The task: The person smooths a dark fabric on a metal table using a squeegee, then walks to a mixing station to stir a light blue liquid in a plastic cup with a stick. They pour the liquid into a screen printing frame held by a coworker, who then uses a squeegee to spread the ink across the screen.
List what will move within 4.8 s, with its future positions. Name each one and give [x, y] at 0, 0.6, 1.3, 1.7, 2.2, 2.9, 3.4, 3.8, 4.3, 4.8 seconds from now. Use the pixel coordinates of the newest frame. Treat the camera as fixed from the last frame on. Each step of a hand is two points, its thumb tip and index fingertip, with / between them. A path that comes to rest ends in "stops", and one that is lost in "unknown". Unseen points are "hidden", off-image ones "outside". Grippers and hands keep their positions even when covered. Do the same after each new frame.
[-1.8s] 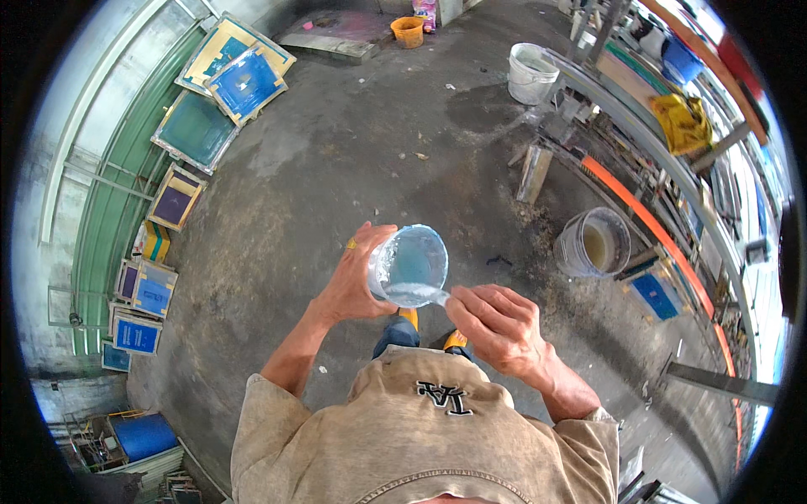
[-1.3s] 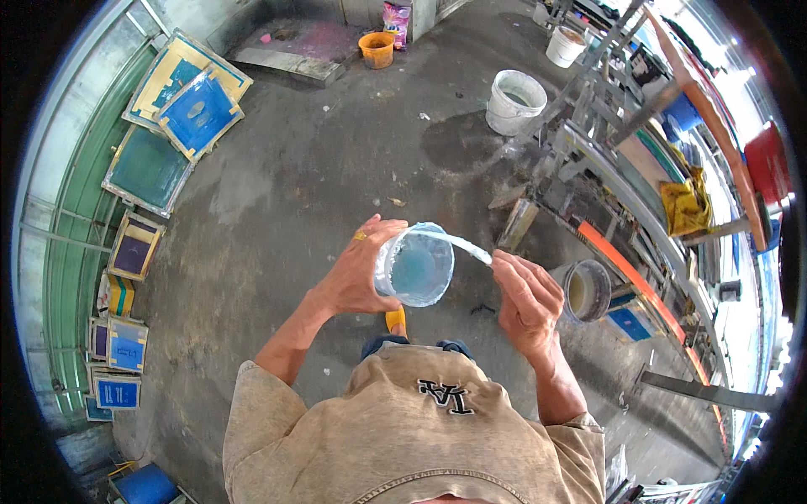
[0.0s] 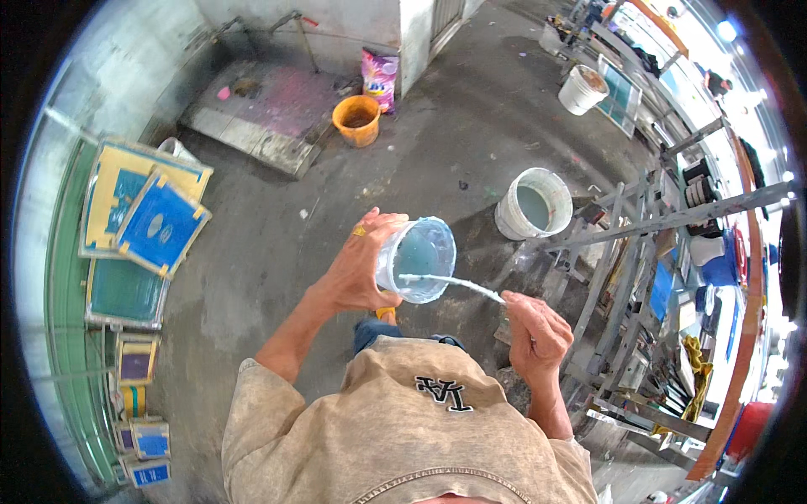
clear plastic cup: [416, 261] [442, 117] [504, 51] [529, 37] [575, 46] [627, 68] [657, 93] [684, 118] [705, 146] [712, 155]
white stirring stick: [458, 282] [483, 117] [534, 50] [548, 36] [594, 52] [638, 71] [666, 102] [692, 128] [710, 155] [717, 164]
left hand: [398, 296]/[405, 226] [428, 144]/[433, 90] [493, 63]/[503, 35] [518, 46]/[529, 25] [567, 51]/[576, 36] [618, 67]/[631, 63] [649, 92]/[660, 89] [677, 117]/[688, 114] [699, 141]/[707, 145] [709, 153]/[713, 152]
right hand: [511, 306]/[507, 300] [510, 137]/[509, 128] [549, 64]/[551, 60] [563, 46]/[564, 45] [604, 62]/[606, 63] [645, 79]/[646, 80] [671, 110]/[672, 111] [697, 137]/[698, 139] [714, 160]/[714, 162] [722, 171]/[722, 173]

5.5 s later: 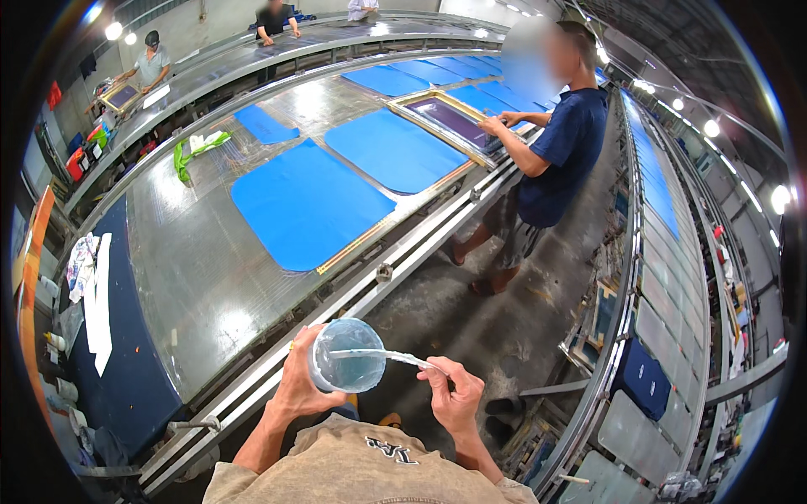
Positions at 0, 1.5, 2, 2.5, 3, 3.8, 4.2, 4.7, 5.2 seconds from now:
clear plastic cup: [347, 357] [353, 274] [326, 278] [286, 291] [261, 311] [269, 303] [275, 315] [280, 344] [259, 366]
white stirring stick: [385, 354] [392, 253] [371, 260] [331, 266] [290, 288] [304, 285] [316, 296] [314, 314] [277, 352]
left hand: [348, 391]/[323, 328] [363, 305]/[329, 252] [340, 310]/[298, 261] [299, 323]/[254, 273] [274, 338]/[229, 295] [282, 334]/[239, 289] [292, 342]/[246, 300] [301, 375]/[247, 330] [278, 400]/[229, 349]
right hand: [428, 365]/[432, 358] [426, 257]/[425, 249] [416, 258]/[417, 250] [373, 272]/[375, 261] [329, 291]/[328, 279] [345, 289]/[344, 277] [359, 296]/[359, 285] [358, 309]/[358, 299] [318, 357]/[320, 348]

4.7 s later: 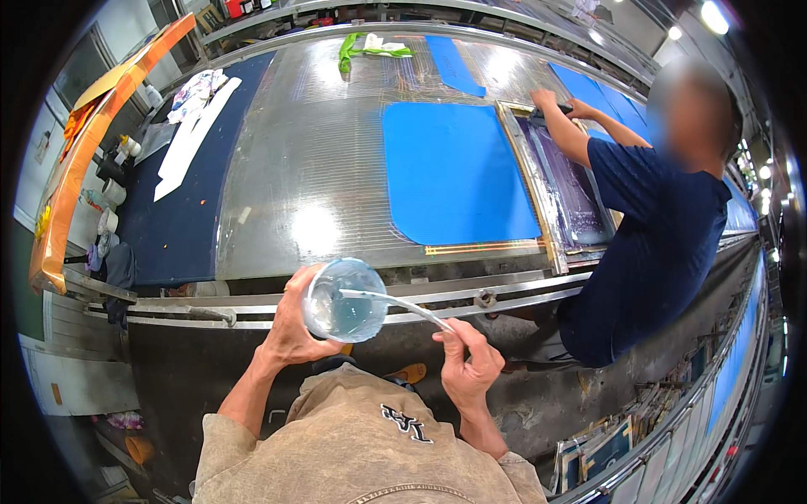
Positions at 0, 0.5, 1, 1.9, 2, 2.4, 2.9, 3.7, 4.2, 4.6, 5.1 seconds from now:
clear plastic cup: [345, 301] [310, 308] [276, 318] [240, 237] [242, 238] [242, 244] [255, 243] stops
white stirring stick: [400, 302] [337, 311] [302, 331] [260, 252] [258, 254] [239, 257] [250, 268] [252, 268] [251, 268] [257, 274] [258, 274]
left hand: [344, 340]/[321, 268] [306, 347]/[290, 273] [273, 359]/[255, 272] [239, 273]/[230, 203] [239, 270]/[232, 205] [236, 273]/[232, 213] [246, 273]/[246, 210] stops
right hand: [444, 329]/[451, 320] [373, 347]/[381, 340] [342, 369]/[352, 361] [283, 296]/[285, 287] [278, 294]/[279, 285] [261, 294]/[262, 286] [271, 305]/[273, 298] [272, 303]/[275, 294] [272, 302]/[276, 294] [277, 310]/[281, 301] [280, 311]/[284, 303]

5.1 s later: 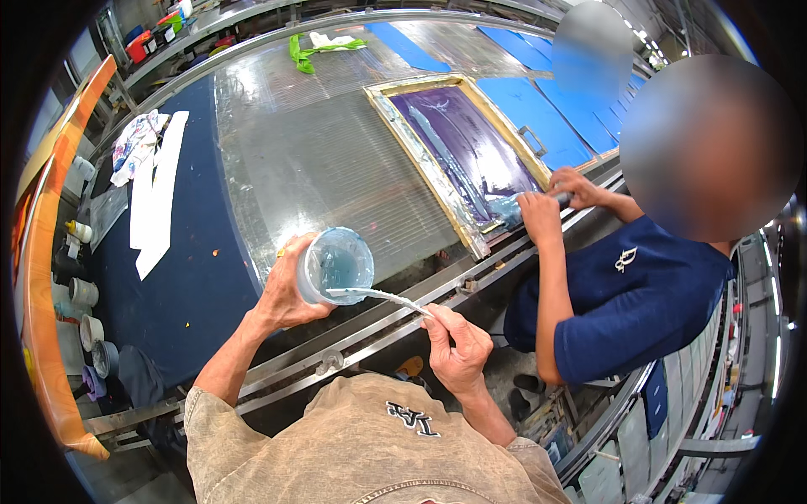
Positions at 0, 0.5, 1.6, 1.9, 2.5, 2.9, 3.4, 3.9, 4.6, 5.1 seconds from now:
clear plastic cup: [335, 267] [334, 265] [398, 260] [401, 262] [391, 263] [406, 262] [438, 199] [449, 141] [473, 108] [471, 121]
white stirring stick: [382, 295] [377, 291] [442, 289] [447, 293] [434, 297] [449, 293] [490, 213] [491, 159] [492, 122] [477, 146]
left hand: [330, 301]/[317, 236] [330, 298]/[315, 234] [387, 296]/[384, 224] [390, 299]/[388, 228] [380, 300]/[380, 231] [392, 295]/[396, 225] [419, 231]/[439, 162] [431, 164]/[452, 113] [453, 119]/[484, 91] [449, 118]/[489, 110]
right hand: [427, 317]/[434, 305] [422, 312]/[431, 301] [485, 314]/[491, 305] [486, 313]/[493, 304] [472, 319]/[480, 309] [482, 315]/[491, 306] [506, 246]/[518, 238] [506, 185]/[511, 181] [505, 136]/[503, 137] [487, 156]/[481, 157]

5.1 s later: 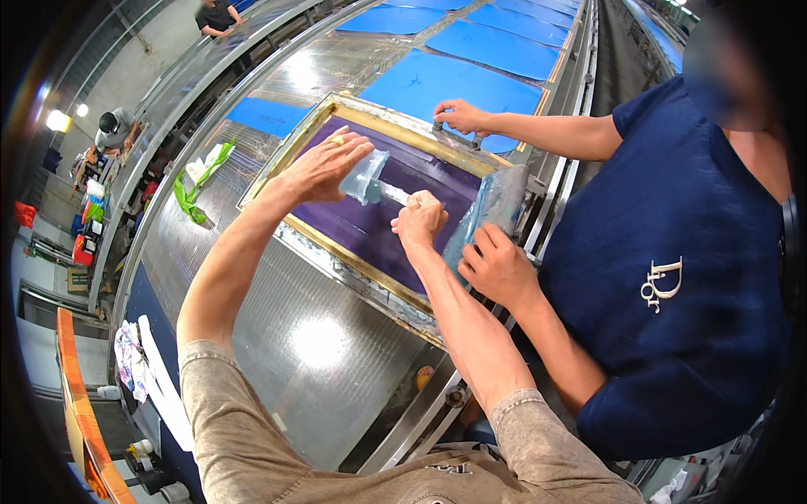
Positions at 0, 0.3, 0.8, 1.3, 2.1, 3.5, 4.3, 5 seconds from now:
clear plastic cup: [363, 176] [361, 173] [350, 169] [333, 174] [321, 177] [290, 288] [492, 483] [507, 475]
white stirring stick: [393, 193] [392, 181] [369, 176] [341, 213] [353, 205] [330, 344] [544, 503] outside
left hand: [338, 191]/[373, 149] [332, 170]/[370, 151] [329, 185]/[351, 141] [308, 188]/[340, 147] [318, 205]/[302, 157] [323, 307]/[257, 285] [506, 499]/[458, 475] [515, 490]/[481, 466]
right hand: [412, 195]/[406, 203] [406, 185]/[408, 189] [377, 194]/[380, 190] [359, 228]/[353, 219] [365, 228]/[365, 217] [363, 363]/[360, 368] outside outside

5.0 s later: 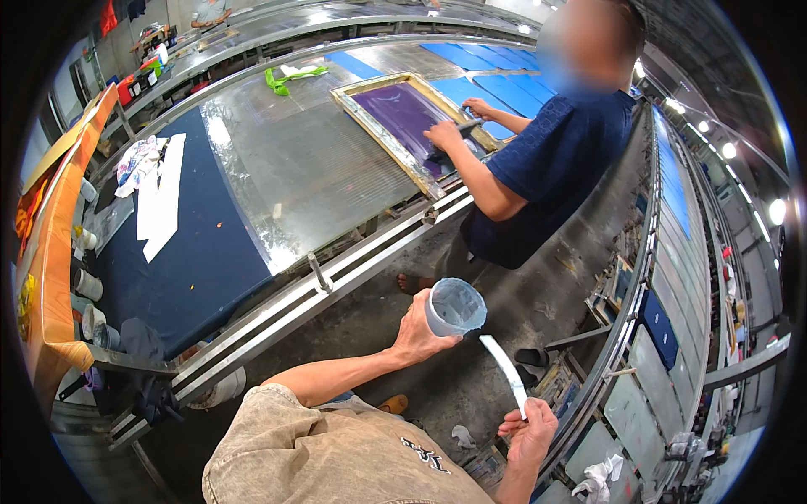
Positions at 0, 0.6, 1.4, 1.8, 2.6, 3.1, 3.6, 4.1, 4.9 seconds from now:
clear plastic cup: [455, 309] [476, 320] [471, 315] [463, 313] [454, 305] [425, 271] [417, 272] [426, 244] [488, 164]
white stirring stick: [507, 370] [501, 352] [488, 336] [507, 361] [521, 351] [499, 375] [489, 375] [481, 381] [472, 374]
left hand: [458, 338]/[435, 289] [473, 349]/[458, 297] [471, 343]/[452, 294] [465, 343]/[445, 294] [459, 337]/[433, 282] [433, 306]/[408, 254] [421, 304]/[401, 253] [439, 274]/[408, 230] [441, 251]/[416, 224]
right hand: [532, 399]/[521, 402] [516, 385]/[507, 383] [502, 377]/[507, 366] [530, 397]/[536, 386] [544, 386]/[545, 377] [525, 393]/[529, 385] [516, 392]/[518, 386] [506, 397]/[509, 391] [497, 390]/[500, 384]

